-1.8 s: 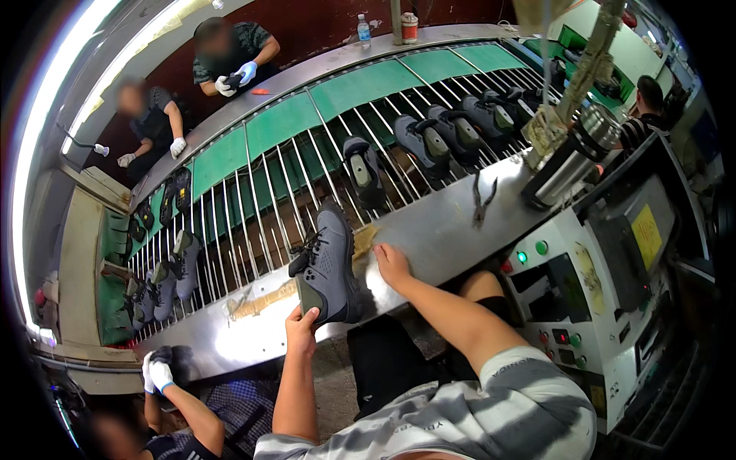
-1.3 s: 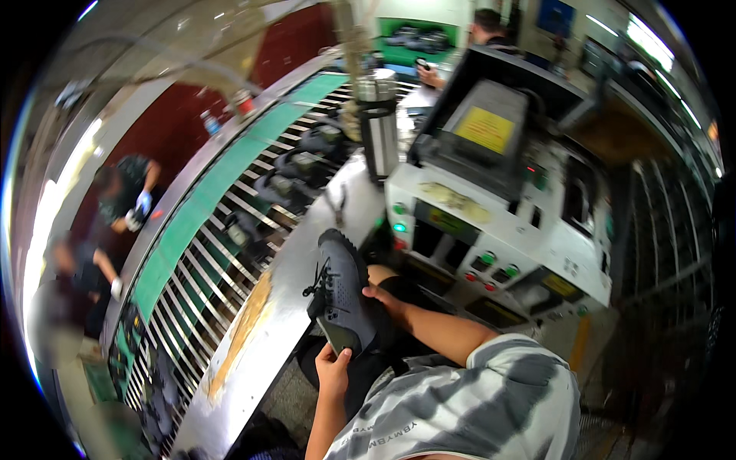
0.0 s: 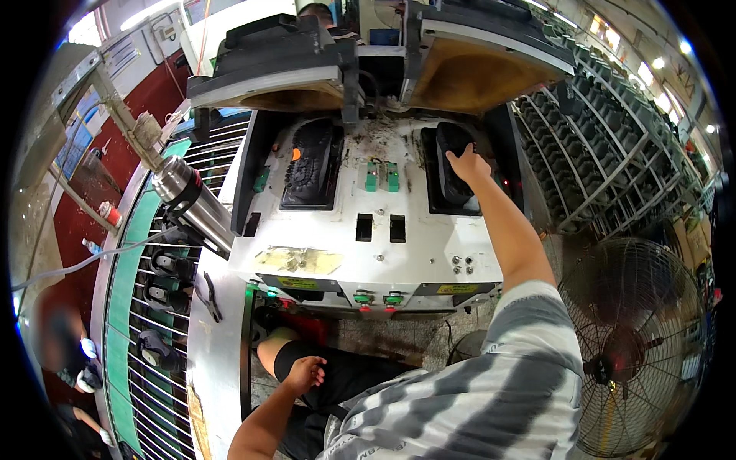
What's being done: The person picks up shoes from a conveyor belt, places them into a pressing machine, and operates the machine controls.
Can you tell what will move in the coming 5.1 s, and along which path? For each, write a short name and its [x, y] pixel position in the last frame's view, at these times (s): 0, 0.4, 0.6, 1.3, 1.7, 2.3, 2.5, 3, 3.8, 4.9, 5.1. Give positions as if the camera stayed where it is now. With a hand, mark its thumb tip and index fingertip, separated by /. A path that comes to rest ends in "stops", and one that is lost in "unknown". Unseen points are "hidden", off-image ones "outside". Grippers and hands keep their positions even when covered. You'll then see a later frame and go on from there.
grey sneaker on green last: [308, 161] [308, 161] [308, 161] [288, 155] [317, 137] [284, 219] [203, 339] [152, 402] [163, 375] stops
left hand: [317, 359]/[324, 365] [399, 321]/[398, 320] [394, 307]/[394, 308] [225, 437]/[233, 437] [235, 428]/[240, 429] [245, 377]/[239, 359] [205, 388]/[207, 357] [157, 412]/[154, 408] [189, 413]/[191, 412] outside outside
right hand: [447, 156]/[472, 144] [503, 293]/[500, 298] [498, 294]/[495, 298] [275, 166]/[290, 134] [305, 153]/[342, 132] [296, 243]/[293, 230] [238, 343]/[226, 326] [263, 342]/[263, 336] [260, 344]/[263, 341] [407, 341]/[411, 336] [404, 347]/[409, 342]

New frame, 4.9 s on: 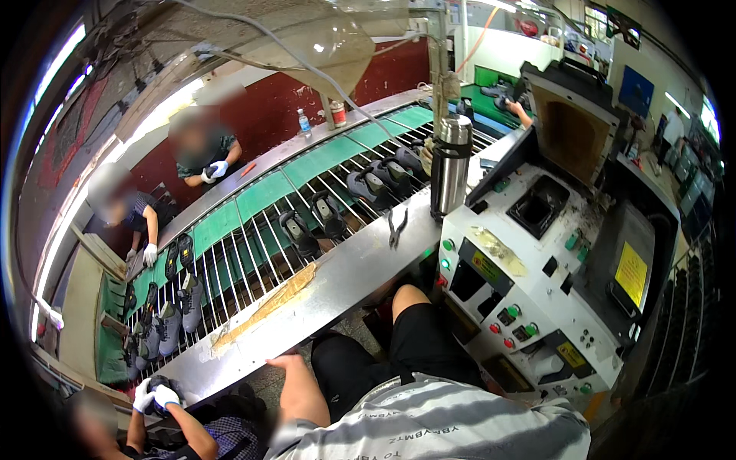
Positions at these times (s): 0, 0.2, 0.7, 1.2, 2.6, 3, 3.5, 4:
grey sneaker on green last: hidden hidden hidden hidden [622, 267] [622, 267] [632, 255] [602, 294]
left hand: [264, 354]/[275, 340] [258, 346]/[270, 336] [264, 356]/[276, 358] [266, 355]/[278, 359] [264, 352]/[278, 351] [260, 353]/[274, 352] [270, 355]/[282, 353] [369, 329]/[372, 331]
right hand: [482, 380]/[487, 380] [477, 381]/[481, 383] [478, 383]/[481, 387] [478, 386]/[480, 390] [476, 385]/[477, 386] [583, 274]/[594, 266] [623, 266]/[642, 272] [586, 294]/[589, 292]

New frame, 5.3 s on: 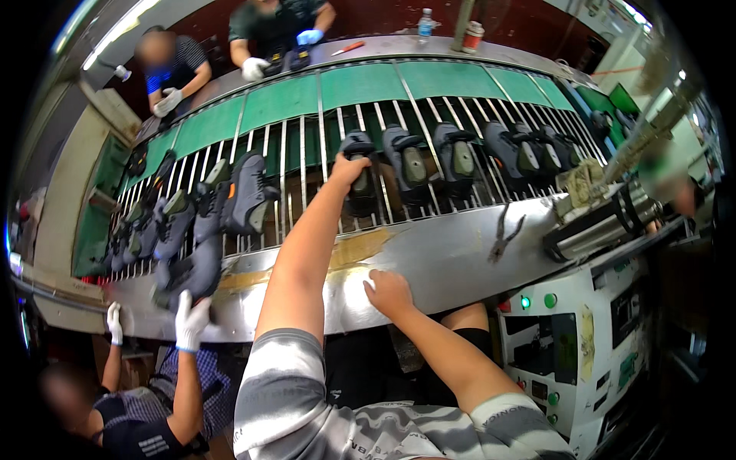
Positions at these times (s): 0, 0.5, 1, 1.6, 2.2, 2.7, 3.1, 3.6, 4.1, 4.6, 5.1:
grey sneaker on green last: [247, 193] [246, 203] [245, 211] [485, 358] [646, 427] [630, 407] [631, 407] [630, 409] [630, 409] hidden hidden
left hand: [373, 162]/[353, 155] [276, 221]/[268, 202] [254, 248]/[238, 224] [486, 389]/[492, 368] [384, 306]/[383, 308] [399, 322]/[399, 316] [402, 323]/[401, 320] [503, 390]/[505, 386] [526, 398]/[522, 394] [321, 337]/[324, 335] [229, 227]/[218, 220]
right hand: [369, 283]/[377, 280] [365, 283]/[375, 282] [357, 280]/[369, 277] [454, 349]/[488, 333] [634, 426]/[638, 438] [635, 397]/[640, 409] [637, 396]/[636, 409] outside [518, 449]/[517, 448] [412, 325]/[417, 326] [363, 301]/[371, 302]

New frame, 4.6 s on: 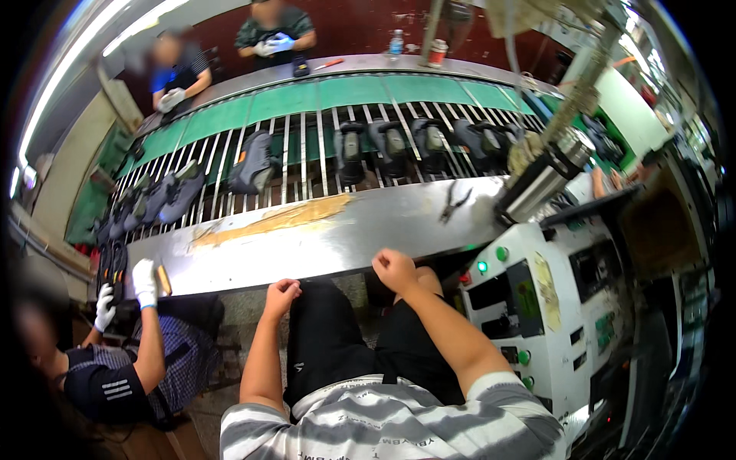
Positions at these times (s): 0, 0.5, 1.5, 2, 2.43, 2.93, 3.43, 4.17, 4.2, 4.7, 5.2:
grey sneaker on green last: [252, 163] [252, 163] [281, 202] [502, 280] [607, 277] [600, 272] [601, 265] [602, 262] [601, 262] [604, 269] [604, 269]
left hand: [295, 283]/[298, 283] [229, 185]/[219, 182] [252, 216]/[277, 218] [443, 301]/[456, 313] [323, 238]/[315, 243] [311, 238]/[305, 247] [314, 233]/[307, 242] [311, 234]/[304, 243] stops
right hand: [375, 263]/[380, 265] [335, 247]/[341, 249] [329, 245]/[332, 242] [514, 305]/[494, 275] [622, 277]/[630, 281] [608, 257]/[622, 271] [594, 257]/[611, 262] [589, 261]/[607, 262] [589, 260]/[607, 262] [530, 248]/[541, 227] [492, 260]/[494, 242]

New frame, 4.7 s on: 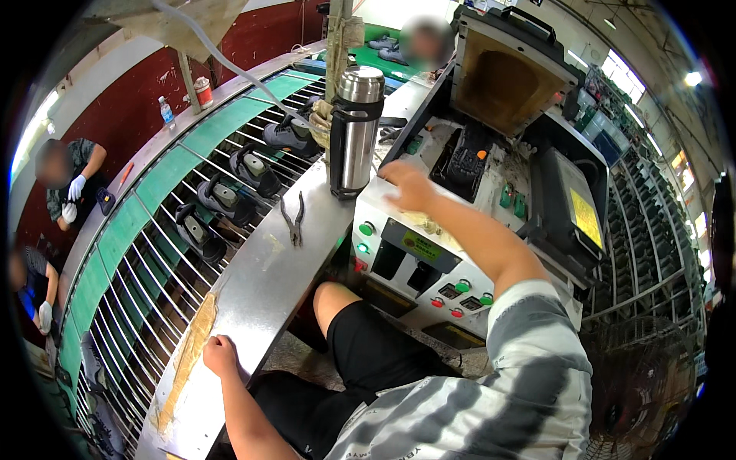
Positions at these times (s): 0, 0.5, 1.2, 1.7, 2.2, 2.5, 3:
grey sneaker on green last: hidden hidden [563, 228] [564, 221] [582, 261] [504, 241] [180, 303]
left hand: [218, 337]/[220, 347] [217, 338]/[218, 347] [210, 340]/[211, 349] [209, 343]/[211, 351] [231, 345]/[230, 352] [347, 335]/[346, 309] [170, 336]/[171, 318]
right hand: [387, 197]/[383, 172] [364, 233]/[354, 218] [540, 254]/[555, 241] [552, 218]/[571, 221] [559, 254]/[574, 260] [483, 271]/[484, 257] [324, 323]/[330, 290]

